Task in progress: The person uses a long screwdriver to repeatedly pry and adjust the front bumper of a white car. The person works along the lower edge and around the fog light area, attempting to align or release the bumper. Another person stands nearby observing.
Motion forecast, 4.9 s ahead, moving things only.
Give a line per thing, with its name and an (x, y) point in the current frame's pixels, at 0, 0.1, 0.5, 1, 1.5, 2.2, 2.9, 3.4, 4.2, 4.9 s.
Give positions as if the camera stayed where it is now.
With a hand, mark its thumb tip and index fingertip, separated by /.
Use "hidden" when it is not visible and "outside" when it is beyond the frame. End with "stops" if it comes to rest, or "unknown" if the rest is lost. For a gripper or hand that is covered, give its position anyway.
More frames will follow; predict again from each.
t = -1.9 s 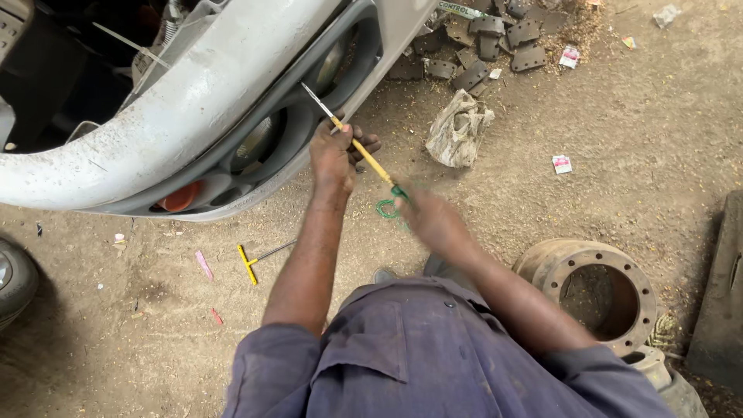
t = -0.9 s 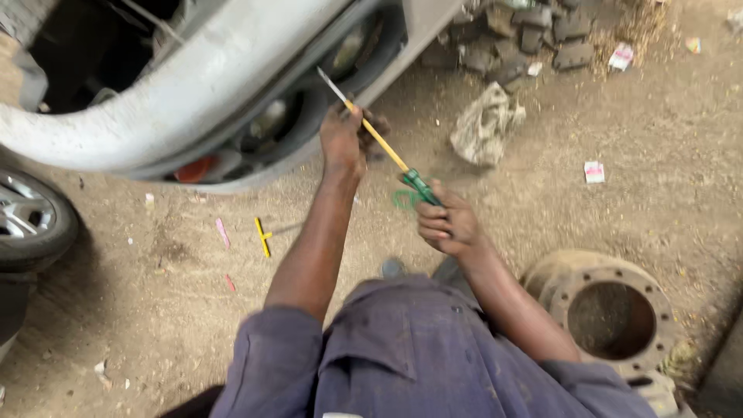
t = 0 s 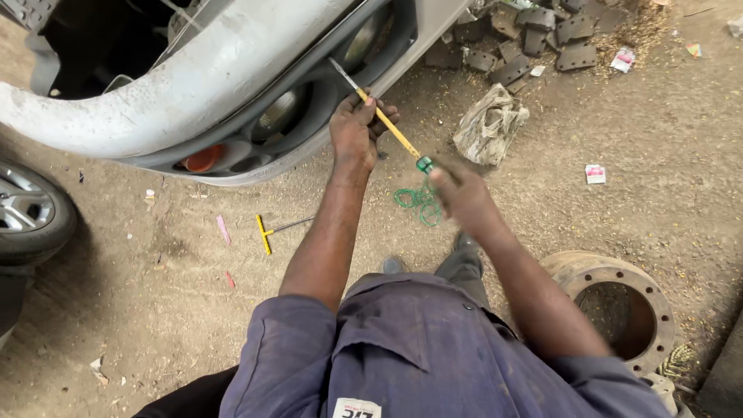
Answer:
long screwdriver with yellow shaft and green handle: (392, 129) (393, 127) (389, 122) (389, 131) (387, 135) (381, 142) (377, 140) (377, 140) (367, 145) (365, 136)
left hand: (372, 97)/(371, 90) (374, 97)/(373, 90) (372, 98)/(374, 92) (361, 101)/(366, 95) (355, 105)/(358, 103) (329, 87)/(333, 83) (317, 73)/(321, 73) (316, 72)/(319, 73) (322, 80)/(310, 73) (315, 72)/(318, 72)
right hand: (433, 174)/(416, 174) (429, 184)/(426, 173) (430, 184)/(433, 155) (421, 160)/(410, 153) (422, 169)/(411, 155) (420, 173)/(409, 171) (410, 172)/(414, 146) (406, 175)/(401, 157) (408, 172)/(403, 156) (403, 174)/(394, 161)

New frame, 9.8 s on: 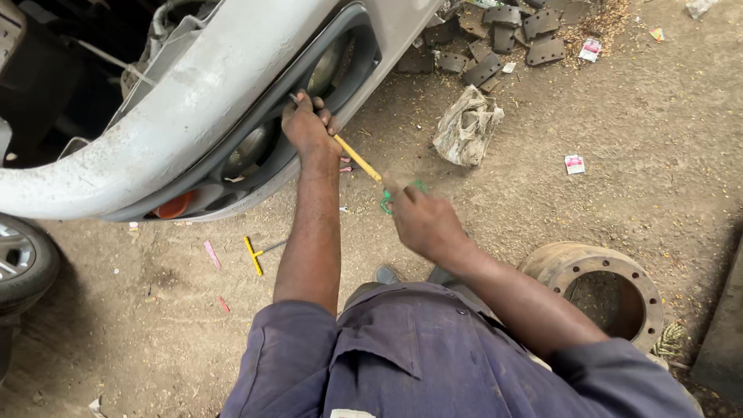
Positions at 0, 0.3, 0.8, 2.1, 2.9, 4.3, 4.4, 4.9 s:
long screwdriver with yellow shaft and green handle: (358, 159) (355, 154) (286, 184) (259, 196) (246, 189) (362, 130) stops
left hand: (301, 97)/(306, 97) (296, 96)/(301, 98) (217, 147)/(216, 140) (173, 140)/(179, 144) (171, 141)/(181, 144) (339, 100)/(341, 100) (341, 97)/(343, 98) (329, 92)/(330, 87)
right hand: (395, 203)/(395, 178) (400, 197)/(394, 184) (351, 222)/(338, 200) (329, 219)/(319, 199) (324, 214)/(311, 205) (403, 173)/(402, 155) (406, 162)/(402, 146) (410, 155)/(396, 145)

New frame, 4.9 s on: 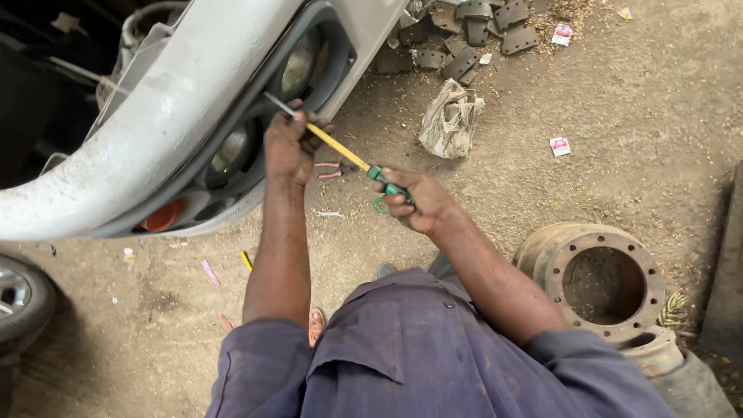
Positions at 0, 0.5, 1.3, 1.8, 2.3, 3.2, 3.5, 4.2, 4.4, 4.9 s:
long screwdriver with yellow shaft and green handle: (339, 147) (345, 147) (448, 125) (453, 120) (471, 136) (489, 145) (485, 146) (472, 107) (467, 107) (463, 97)
left hand: (302, 115)/(303, 110) (295, 110)/(295, 103) (392, 86)/(390, 82) (387, 83)/(386, 80) (369, 96)/(373, 94) (396, 116)/(381, 100) (401, 102)/(379, 99) (416, 78)/(406, 78) (412, 77)/(402, 75) (410, 77)/(398, 72)
right hand: (382, 173)/(369, 163) (399, 186)/(388, 173) (500, 155)/(488, 142) (507, 140)/(488, 138) (526, 149)/(513, 138) (518, 161)/(513, 154) (518, 162)/(512, 155) (517, 142)/(508, 136) (514, 139)/(508, 127) (514, 126)/(511, 111)

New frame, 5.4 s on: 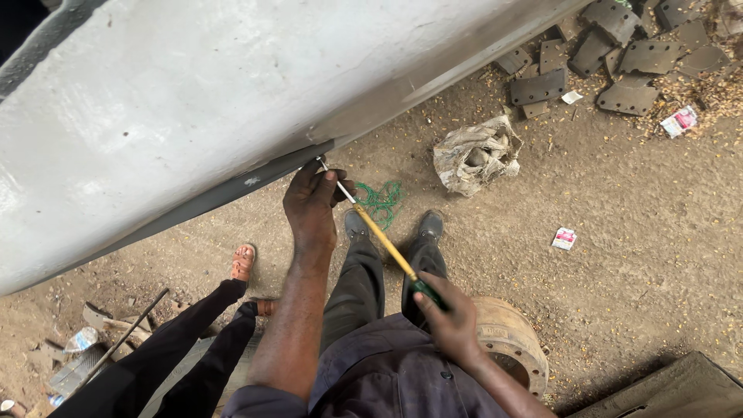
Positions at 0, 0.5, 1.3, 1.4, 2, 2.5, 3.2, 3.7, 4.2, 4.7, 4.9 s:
long screwdriver with yellow shaft and green handle: (383, 238) (382, 241) (386, 223) (379, 220) (384, 217) (395, 217) (362, 209) (389, 207) hidden hidden hidden
left hand: (330, 174)/(326, 157) (330, 165)/(326, 154) (355, 175)/(356, 164) (360, 174)/(359, 170) (365, 168)/(362, 166) (351, 155)/(353, 153) (277, 142)/(281, 137) (254, 123)/(256, 110) (255, 99)/(271, 92) (247, 100)/(261, 94) (245, 95)/(257, 89)
right hand: (418, 295)/(423, 273) (418, 291)/(419, 267) (421, 268)/(408, 252) (417, 265)/(413, 247) (422, 270)/(426, 249) (435, 261)/(428, 248) (402, 244)/(398, 226) (427, 238)/(429, 224) (325, 150)/(325, 139) (284, 134)/(282, 125) (287, 124)/(286, 117)

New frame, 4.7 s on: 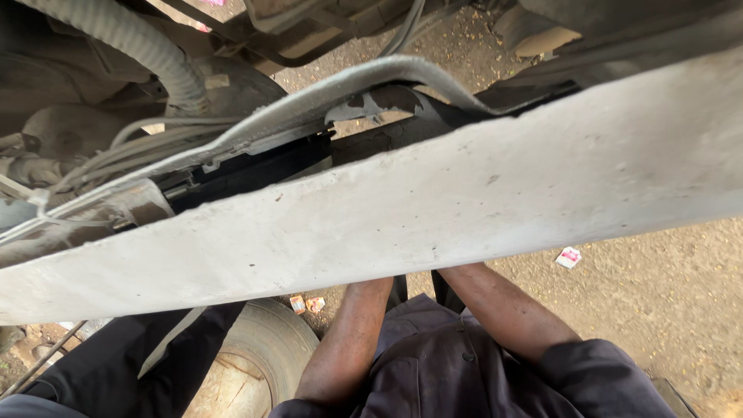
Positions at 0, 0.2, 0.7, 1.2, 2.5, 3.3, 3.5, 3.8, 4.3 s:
long screwdriver with yellow shaft and green handle: hidden hidden hidden hidden (530, 205) (455, 195) (456, 193) (452, 188) (464, 191)
left hand: (381, 195)/(393, 185) (379, 187)/(390, 178) (384, 182)/(393, 174) (390, 185)/(397, 178) (426, 166)/(430, 163) (427, 99)/(433, 96) (425, 97)/(433, 96) (419, 100)/(426, 97) (417, 104)/(426, 102)
right hand: (396, 209)/(395, 198) (400, 199)/(399, 189) (400, 193)/(400, 186) (406, 190)/(407, 186) (489, 218)/(501, 218) (458, 268)/(468, 249) (462, 265)/(470, 245) (461, 261)/(471, 241) (483, 260)/(487, 246)

